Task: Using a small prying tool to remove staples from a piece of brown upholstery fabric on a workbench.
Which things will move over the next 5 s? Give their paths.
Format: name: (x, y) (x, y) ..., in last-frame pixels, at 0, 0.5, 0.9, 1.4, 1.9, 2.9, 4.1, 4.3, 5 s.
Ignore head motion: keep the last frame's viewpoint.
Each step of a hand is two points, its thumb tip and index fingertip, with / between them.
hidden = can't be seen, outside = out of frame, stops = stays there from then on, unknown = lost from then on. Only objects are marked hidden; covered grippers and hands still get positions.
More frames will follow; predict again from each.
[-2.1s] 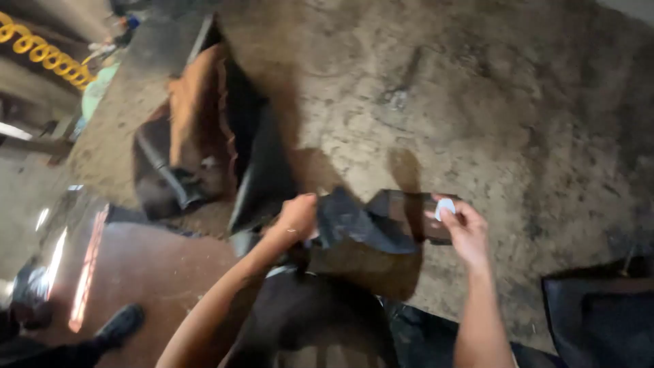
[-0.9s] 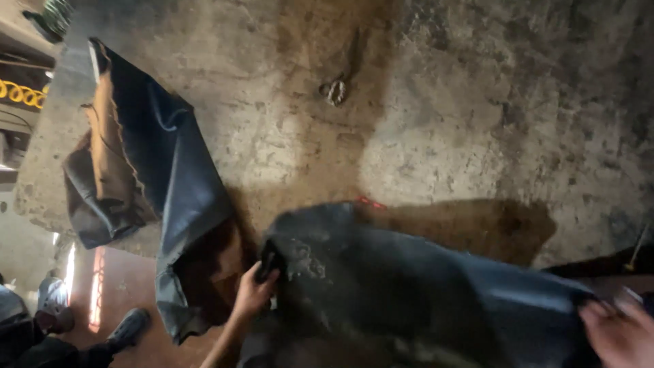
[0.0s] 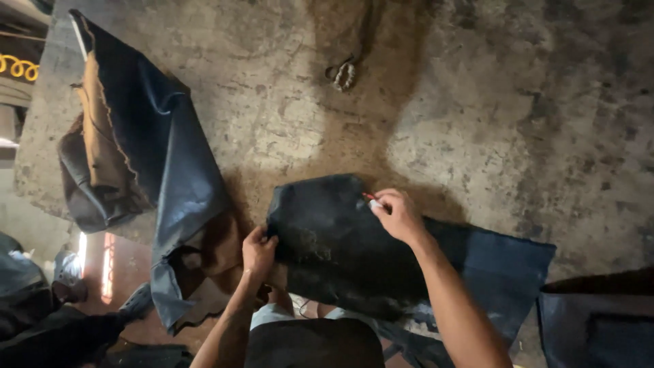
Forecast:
large brown-backed upholstery fabric: (163, 153) (161, 153) (154, 153) (154, 153) (154, 153) (166, 170) (217, 158) (215, 164) (163, 141)
small white flat piece: (375, 205) (387, 189) (386, 197) (375, 228) (406, 237) (333, 232) (329, 205) (312, 169) (406, 71)
small red tool: (369, 195) hidden hidden hidden hidden (84, 175) hidden hidden hidden
left hand: (278, 238)/(275, 232) (238, 233)/(221, 218) (246, 235)/(245, 237) (382, 197)/(381, 201) (322, 160)/(327, 135) (102, 177)/(87, 178) (82, 208)/(77, 241) (127, 197)/(105, 207) (23, 206)/(28, 213)
right hand: (370, 206)/(375, 208) (385, 190)/(390, 192) (385, 202)/(387, 201) (371, 230)/(374, 228) (409, 239)/(408, 239) (327, 238)/(332, 227) (325, 210)/(330, 202) (304, 173)/(313, 172) (399, 70)/(402, 70)

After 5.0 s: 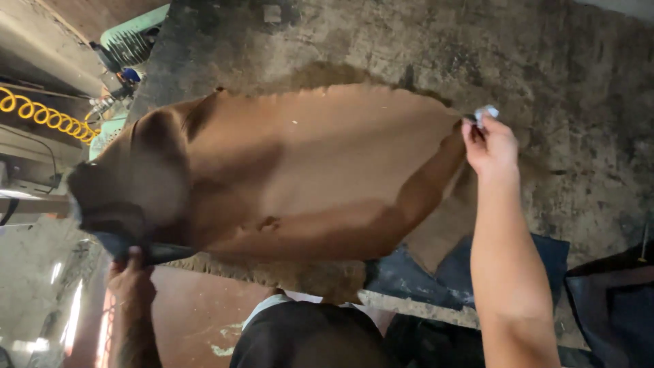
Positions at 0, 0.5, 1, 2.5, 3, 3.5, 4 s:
large brown-backed upholstery fabric: (286, 174) (263, 181) (282, 177) (231, 186) (231, 188) (227, 187) (226, 186)
small white flat piece: (486, 113) (430, 217) (439, 252) (465, 207) (388, 229) (381, 227) (392, 250)
small red tool: hidden hidden (291, 205) (336, 277) (336, 277) hidden hidden
left hand: (133, 245)/(134, 252) (130, 278)/(132, 277) (295, 212)/(291, 208) (371, 205)/(373, 204) (363, 220)/(365, 221) (368, 236)/(364, 237) (371, 248)/(371, 249)
right hand: (482, 113)/(482, 113) (425, 214)/(430, 224) (436, 252)/(442, 256) (450, 212)/(453, 213) (380, 229)/(379, 233) (379, 230)/(373, 227) (389, 249)/(387, 259)

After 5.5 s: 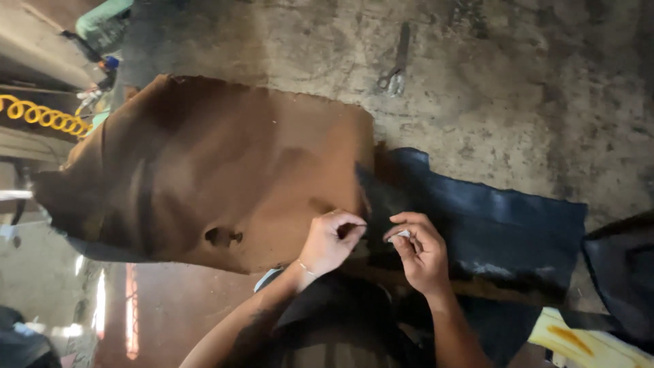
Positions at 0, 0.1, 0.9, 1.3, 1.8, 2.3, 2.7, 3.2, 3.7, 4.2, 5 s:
small white flat piece: (401, 235) (385, 232) (376, 230) (376, 230) (380, 225) (379, 229) (380, 226) (372, 236) (373, 225) (371, 219) (388, 197)
left hand: (362, 228)/(363, 224) (369, 231)/(371, 228) (370, 229)/(367, 227) (367, 229)/(366, 226) (365, 227)/(367, 225) (361, 224)/(363, 225) (362, 225)/(364, 224) (356, 218)/(354, 222) (366, 225)/(366, 222) (358, 238)/(359, 226) (344, 205)/(347, 190)
right hand: (392, 234)/(389, 242) (385, 232)/(375, 227) (376, 231)/(367, 225) (374, 229)/(370, 226) (377, 226)/(384, 238) (374, 230)/(384, 242) (378, 231)/(384, 241) (371, 235)/(375, 242) (370, 231)/(377, 234) (372, 217)/(373, 222) (386, 197)/(389, 204)

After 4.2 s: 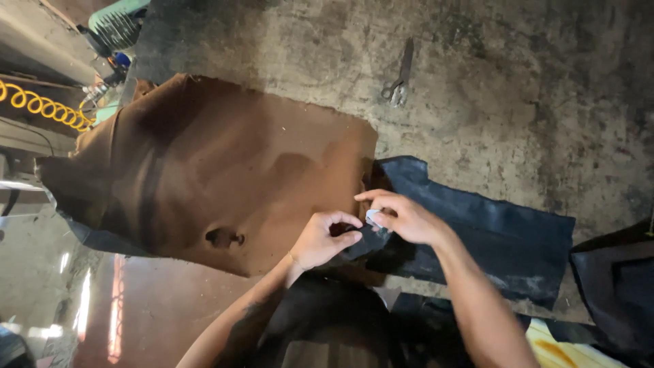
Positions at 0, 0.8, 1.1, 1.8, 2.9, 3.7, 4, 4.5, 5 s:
large brown-backed upholstery fabric: (223, 172) (229, 157) (241, 171) (262, 162) (269, 153) stops
small white flat piece: (373, 217) (389, 196) (394, 217) (401, 210) (413, 192) (413, 200) (410, 199) (413, 197) (405, 200)
left hand: (359, 235)/(361, 223) (346, 203)/(350, 189) (362, 223)/(364, 219) (382, 215)/(385, 210) (399, 191)/(399, 184) (389, 190)/(390, 191) stops
right hand: (374, 214)/(374, 219) (387, 196)/(390, 203) (394, 217)/(395, 221) (403, 208)/(399, 212) (413, 188)/(410, 196) (410, 193)/(408, 202) (407, 193)/(406, 201) (412, 191)/(408, 200) (403, 195)/(403, 202)

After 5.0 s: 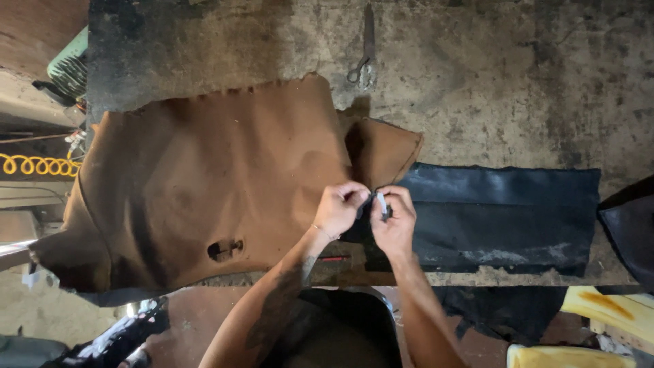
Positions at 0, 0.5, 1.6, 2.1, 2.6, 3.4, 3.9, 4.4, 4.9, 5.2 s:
small white flat piece: (382, 203) (380, 222) (397, 202) (388, 212) (390, 204) (389, 207) (386, 207) (378, 217) (387, 209) (388, 216)
left hand: (364, 190)/(367, 189) (369, 189)/(374, 189) (377, 200)/(381, 199) (372, 194)/(373, 194) (370, 194)/(373, 194) (373, 205)/(375, 202) (368, 199)/(367, 197) (362, 193)/(359, 193) (370, 203)/(367, 200) (358, 197)/(356, 195)
right hand: (379, 198)/(380, 206) (372, 219)/(377, 226) (392, 199)/(392, 208) (385, 205)/(384, 213) (387, 202)/(390, 213) (386, 203)/(390, 216) (381, 203)/(384, 216) (379, 212)/(381, 219) (383, 206)/(386, 217) (377, 214)/(381, 221)

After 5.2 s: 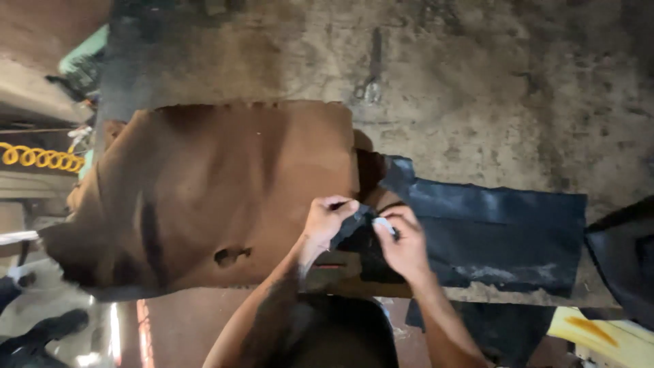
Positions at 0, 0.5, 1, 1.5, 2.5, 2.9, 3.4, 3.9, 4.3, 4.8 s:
large brown-backed upholstery fabric: (230, 196) (233, 200) (189, 206) (216, 207) (242, 193) (245, 189) (240, 207) (240, 207) (242, 207) (251, 203)
small white flat piece: (383, 225) (408, 226) (363, 146) (404, 212) (400, 137) (392, 139) (397, 201) (382, 215) (404, 237) (369, 253)
left hand: (354, 206)/(352, 205) (270, 205)/(243, 185) (153, 267)/(118, 279) (247, 201)/(234, 201) (298, 165)/(294, 165) (352, 146)/(349, 147) (392, 208)/(386, 191) (382, 206)/(381, 207) (369, 229)/(360, 217) (354, 231)/(358, 224)
right hand: (373, 222)/(377, 230) (403, 229)/(408, 233) (361, 151)/(360, 152) (399, 212)/(400, 213) (400, 137)/(396, 139) (388, 138)/(382, 141) (392, 205)/(396, 202) (383, 218)/(387, 210) (404, 239)/(406, 235) (366, 253)/(370, 253)

